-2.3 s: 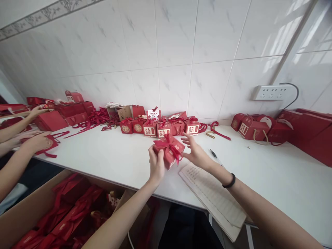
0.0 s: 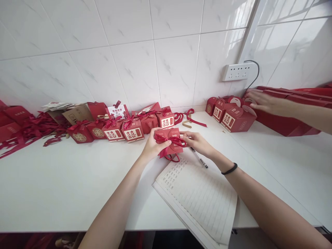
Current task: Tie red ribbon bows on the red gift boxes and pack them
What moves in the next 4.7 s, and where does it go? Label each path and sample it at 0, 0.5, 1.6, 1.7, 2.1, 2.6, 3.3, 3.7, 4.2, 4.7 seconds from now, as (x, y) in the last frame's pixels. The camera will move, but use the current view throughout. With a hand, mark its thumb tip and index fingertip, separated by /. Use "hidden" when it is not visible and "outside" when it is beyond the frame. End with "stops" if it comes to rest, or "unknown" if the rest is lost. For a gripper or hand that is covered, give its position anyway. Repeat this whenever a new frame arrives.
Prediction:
left hand: (172, 141)/(162, 130) (170, 138)/(161, 131) (168, 140)/(164, 130) (169, 139)/(165, 130) (170, 140)/(166, 130) (170, 139)/(165, 129) (170, 139)/(165, 129) (170, 139)/(166, 129) (171, 139)/(166, 130) (175, 143)/(170, 131)
right hand: (179, 135)/(176, 140) (177, 144)/(182, 149) (184, 155)/(191, 160) (189, 163)/(197, 166) (161, 156)/(164, 164) (164, 154)/(162, 162) (163, 154)/(165, 161) (163, 156)/(164, 166) (167, 153)/(169, 163) (183, 138)/(180, 138)

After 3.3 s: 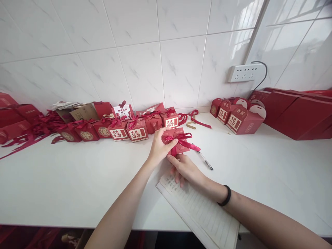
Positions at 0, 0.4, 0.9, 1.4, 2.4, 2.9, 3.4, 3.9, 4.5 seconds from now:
left hand: (175, 139)/(170, 129) (175, 139)/(170, 129) (176, 139)/(170, 129) (180, 143)/(175, 131) (170, 140)/(172, 133) (170, 139)/(170, 137) (168, 139)/(167, 140) stops
right hand: (168, 154)/(170, 161) (168, 156)/(169, 166) (172, 153)/(174, 163) (189, 138)/(185, 138) (190, 136)/(189, 136) stops

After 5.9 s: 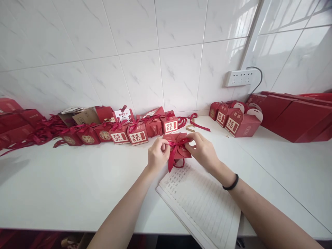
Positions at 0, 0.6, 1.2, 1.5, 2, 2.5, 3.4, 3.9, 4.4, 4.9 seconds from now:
right hand: (189, 142)/(187, 139) (190, 141)/(186, 137) (187, 147)/(185, 148) (186, 140)/(187, 146) (185, 138)/(195, 148) (187, 138)/(190, 142) (190, 159)/(202, 168) (186, 139)/(193, 145) (187, 136)/(195, 143) (188, 136)/(196, 143)

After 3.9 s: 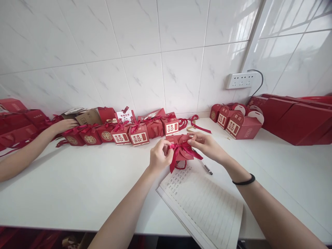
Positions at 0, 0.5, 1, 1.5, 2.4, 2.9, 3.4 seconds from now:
red gift box with ribbon bow: (179, 148) (181, 147) (182, 147) (181, 147) (181, 149) (179, 146) (160, 201)
left hand: (170, 148)/(170, 147) (173, 143)/(167, 149) (171, 142)/(167, 148) (171, 142)/(167, 149) (171, 141)/(168, 146) (195, 162)/(195, 165) unknown
right hand: (187, 140)/(194, 146) (189, 138)/(196, 144) (190, 138)/(197, 144) (191, 136)/(198, 144) (179, 163)/(183, 132) (182, 157)/(195, 126) (171, 209)/(196, 147)

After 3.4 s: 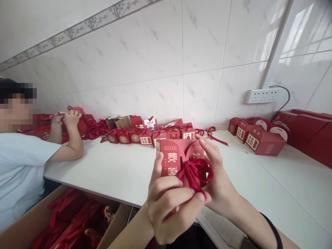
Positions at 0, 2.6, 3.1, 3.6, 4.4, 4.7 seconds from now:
red gift box with ribbon bow: (182, 166) (30, 247) (49, 231) hidden hidden hidden
black and clear pen: hidden hidden hidden (222, 161) (214, 173) (219, 175)
left hand: (197, 189)/(205, 201) (35, 248)/(9, 245) (53, 230)/(43, 214) (138, 185)/(133, 188) (188, 178)/(197, 166) (190, 176)/(198, 167)

